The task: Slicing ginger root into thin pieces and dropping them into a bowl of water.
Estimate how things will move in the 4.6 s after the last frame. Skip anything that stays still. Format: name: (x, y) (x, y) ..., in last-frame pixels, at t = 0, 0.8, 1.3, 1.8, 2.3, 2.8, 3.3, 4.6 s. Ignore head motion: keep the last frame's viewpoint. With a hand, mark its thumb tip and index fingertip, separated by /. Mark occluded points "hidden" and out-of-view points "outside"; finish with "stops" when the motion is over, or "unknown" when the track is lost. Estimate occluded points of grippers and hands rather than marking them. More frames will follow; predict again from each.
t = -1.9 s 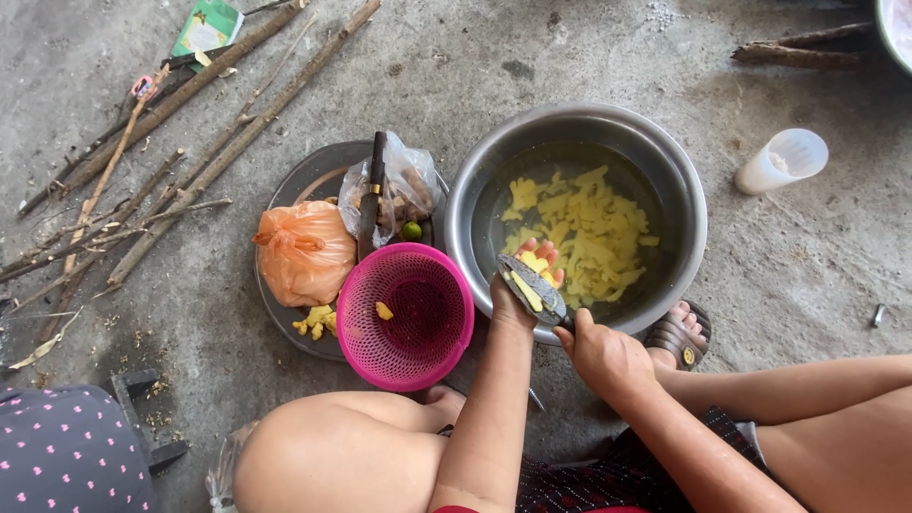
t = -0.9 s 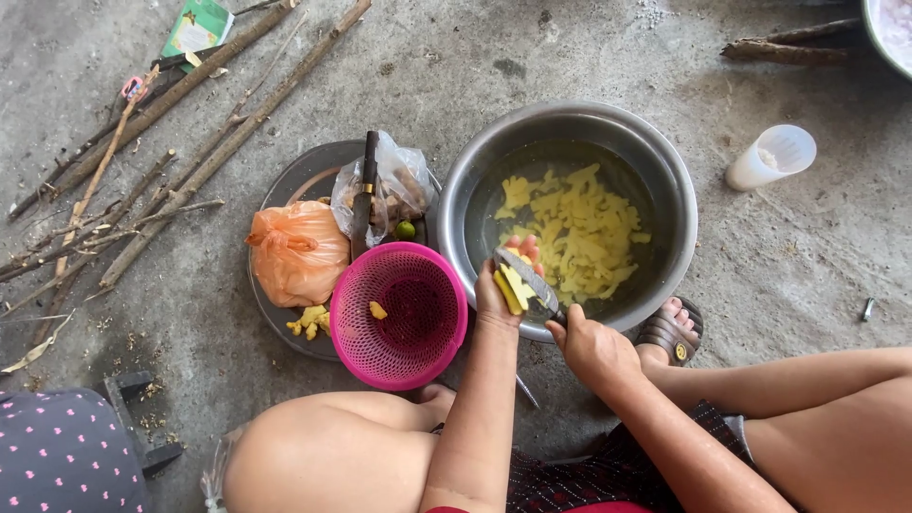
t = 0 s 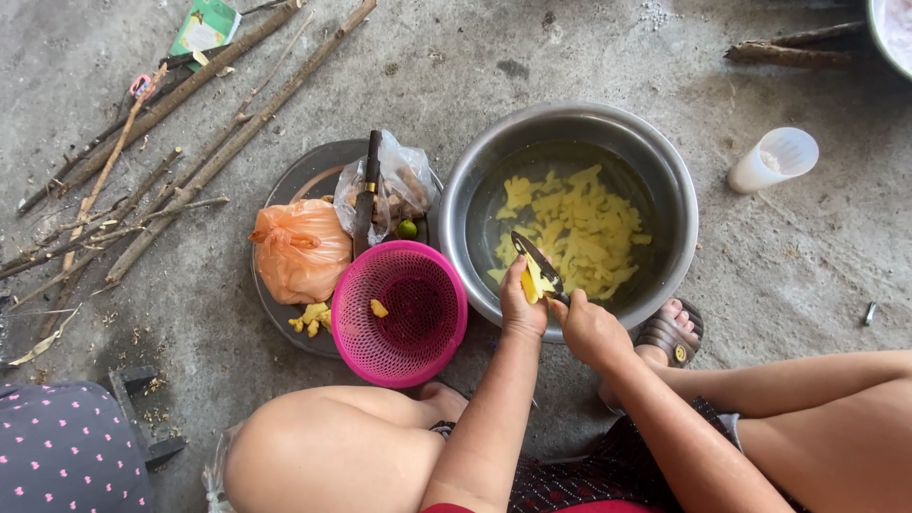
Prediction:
black-handled slicing knife: (543, 268) (540, 262) (571, 262) (517, 298) (517, 296) (521, 289) (520, 287) (533, 277)
large peeled ginger piece: (533, 279) (527, 277) (518, 266) (497, 268) (494, 263) (523, 271) (514, 262) (527, 285)
left hand: (521, 256)/(526, 249) (517, 278)/(517, 257) (507, 265)/(507, 236) (470, 243)/(488, 243) (472, 243)/(482, 240) (498, 256)/(509, 247) (492, 250)/(504, 239) (505, 263)/(521, 250)
right hand: (555, 301)/(578, 311) (551, 299)/(577, 307) (577, 284)/(593, 299) (547, 336)/(569, 338) (544, 335)/(567, 336) (544, 325)/(568, 327) (543, 327)/(568, 328) (548, 313)/(573, 317)

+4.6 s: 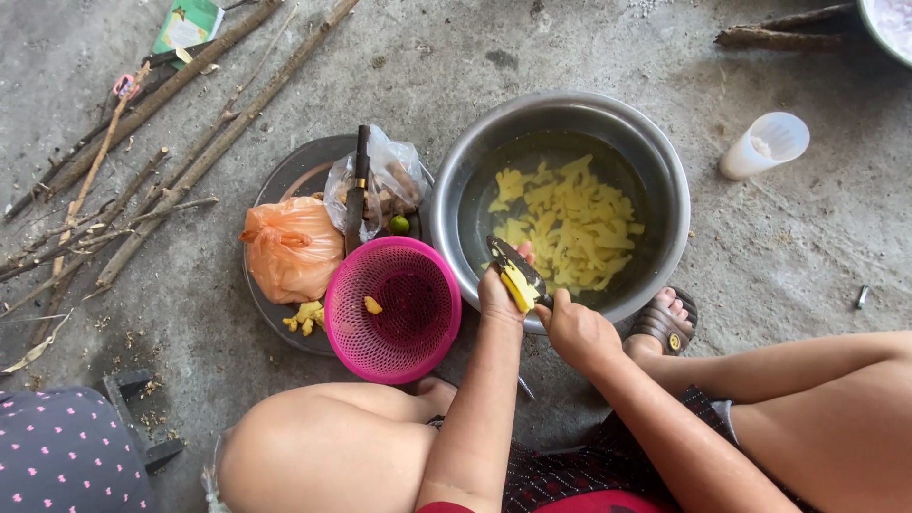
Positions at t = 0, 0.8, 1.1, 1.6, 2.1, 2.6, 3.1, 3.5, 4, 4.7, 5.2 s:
black-handled slicing knife: (523, 274) (533, 264) (524, 275) (532, 265) (532, 258) (536, 258) (534, 269) (538, 259) (540, 256) (553, 257) (556, 249)
large peeled ginger piece: (517, 282) (531, 277) (505, 269) (525, 282) (523, 272) (519, 265) (506, 259) (525, 270) (524, 267) (528, 268) (491, 258)
left hand: (495, 260)/(511, 247) (518, 247)/(515, 245) (492, 242)/(492, 234) (520, 271)/(515, 248) (512, 273)/(515, 251) (514, 268)/(504, 245) (496, 259)/(494, 246) (513, 269)/(507, 254) (511, 271)/(507, 255) (517, 273)/(510, 257) (483, 258)/(474, 256)
right hand: (539, 309)/(564, 313) (542, 301)/(565, 310) (539, 309)/(563, 315) (544, 298)/(570, 305) (546, 298)/(572, 303) (549, 297)/(572, 304) (548, 305)/(572, 310) (550, 294)/(575, 301) (552, 292)/(577, 300) (561, 288)/(586, 295) (571, 289)/(591, 287)

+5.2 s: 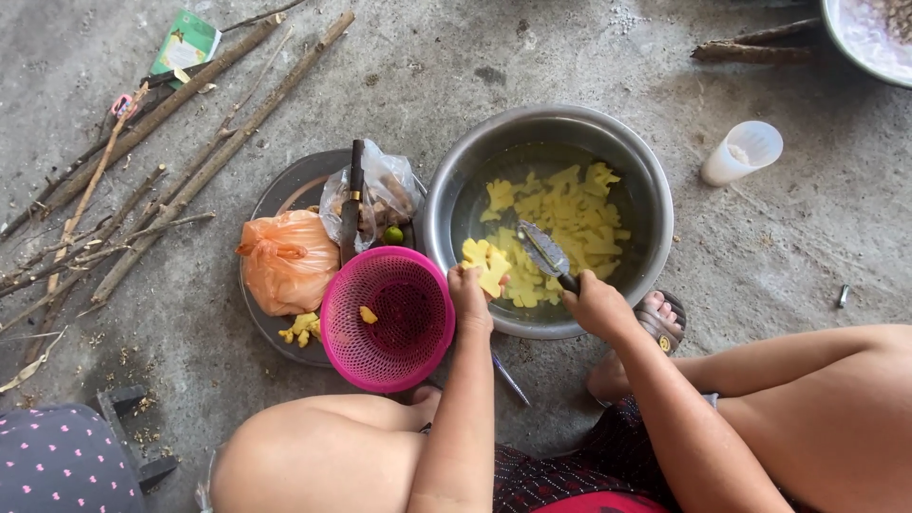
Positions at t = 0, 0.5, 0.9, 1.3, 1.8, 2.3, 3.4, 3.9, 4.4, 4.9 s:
black-handled slicing knife: (549, 255) (540, 258) (511, 294) (507, 304) (509, 306) (508, 307) (507, 300) (509, 301) (511, 288) (515, 287)
large peeled ginger piece: (486, 265) (484, 260) (479, 280) (486, 274) (483, 274) (492, 273) (497, 274) (496, 274) (513, 290) (508, 296)
left hand: (477, 265)/(469, 264) (426, 255)/(482, 229) (466, 257)/(479, 239) (476, 256)/(484, 245) (469, 260)/(476, 249) (473, 255)/(480, 241) (479, 262)/(491, 251) (475, 262)/(488, 250) (485, 263)/(500, 250) (486, 265)/(503, 250)
right hand: (565, 294)/(584, 291) (553, 303)/(559, 319) (548, 349)/(565, 330) (544, 347)/(565, 343) (544, 349)/(569, 350) (541, 347)/(567, 347) (539, 339)/(559, 339) (537, 340)/(559, 341) (538, 327)/(560, 331) (537, 326)/(560, 330)

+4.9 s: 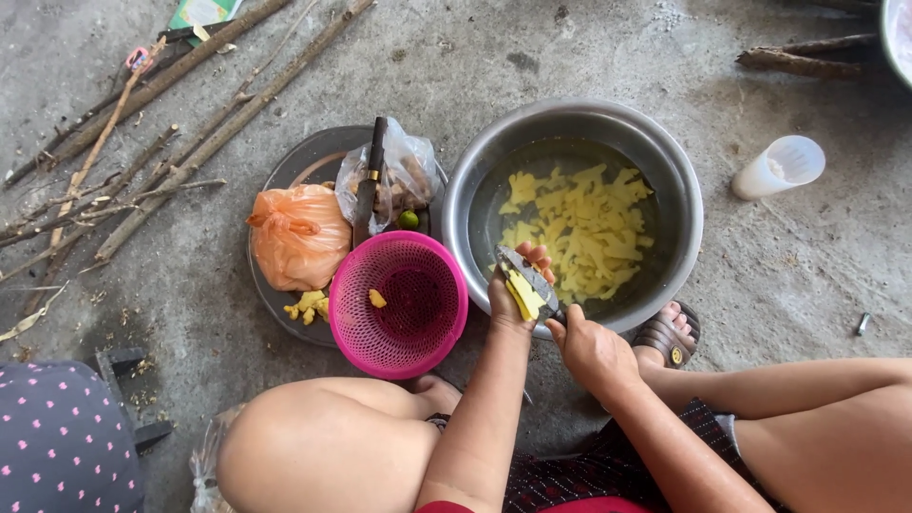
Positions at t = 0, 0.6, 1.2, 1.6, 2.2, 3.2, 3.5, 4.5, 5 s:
black-handled slicing knife: (533, 282) (532, 285) (544, 269) (541, 273) (538, 281) (536, 283) (540, 274) (542, 275) (551, 262)
large peeled ginger piece: (523, 291) (527, 295) (538, 282) (536, 284) (518, 275) (514, 277) (528, 283) (521, 272) (539, 277)
left hand: (505, 256)/(523, 244) (510, 268)/(528, 257) (511, 251)/(525, 244) (515, 256)/(523, 252) (492, 248)/(510, 241) (492, 241)/(508, 243) (507, 249)/(520, 247) (504, 246)/(514, 243) (523, 250)/(535, 249)
right hand: (553, 323)/(575, 331) (552, 321)/(574, 330) (558, 312)/(575, 323) (553, 314)/(570, 323) (552, 321)/(574, 329) (550, 323)/(573, 332) (554, 315)/(577, 323) (552, 314)/(574, 320) (562, 302)/(586, 311)

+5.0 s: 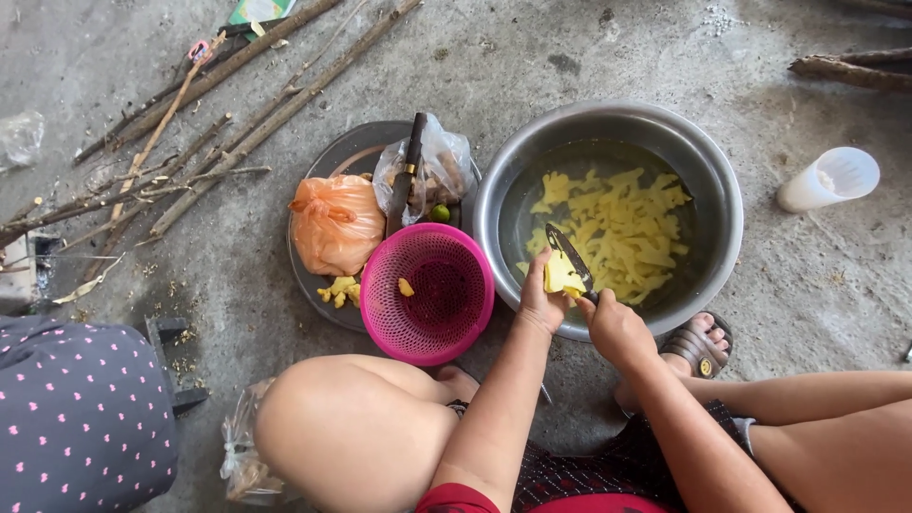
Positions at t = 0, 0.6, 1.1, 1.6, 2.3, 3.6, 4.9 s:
left hand: (546, 247)/(558, 248) (539, 250)/(546, 247) (535, 240)/(552, 245) (531, 242)/(546, 244) (540, 261)/(545, 259) stops

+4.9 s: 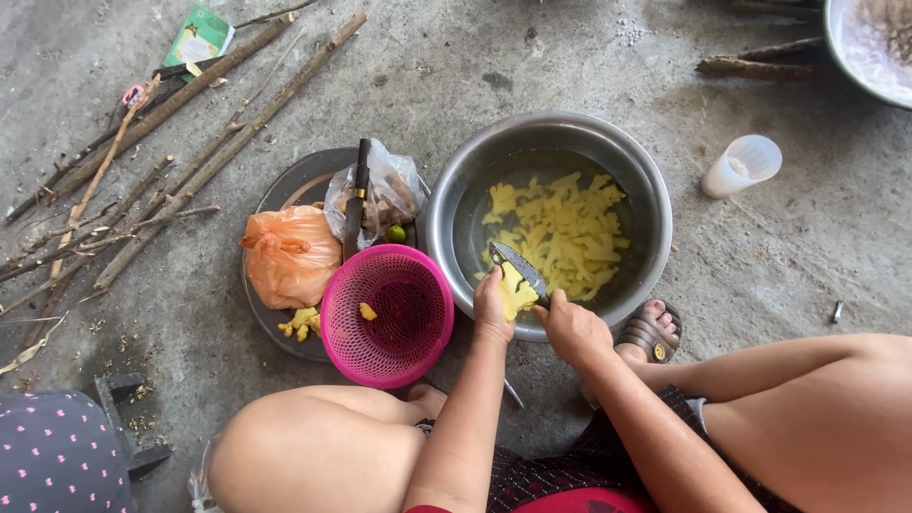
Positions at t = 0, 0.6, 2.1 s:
black-handled slicing knife: (523, 272) (528, 268) (589, 210)
large peeled ginger piece: (514, 291) (518, 288) (537, 272)
left hand: (494, 264)/(505, 269) (501, 264)/(506, 263) (521, 251)/(520, 236)
right hand: (538, 308)/(559, 313) (541, 306)/(563, 310) (576, 263)/(593, 248)

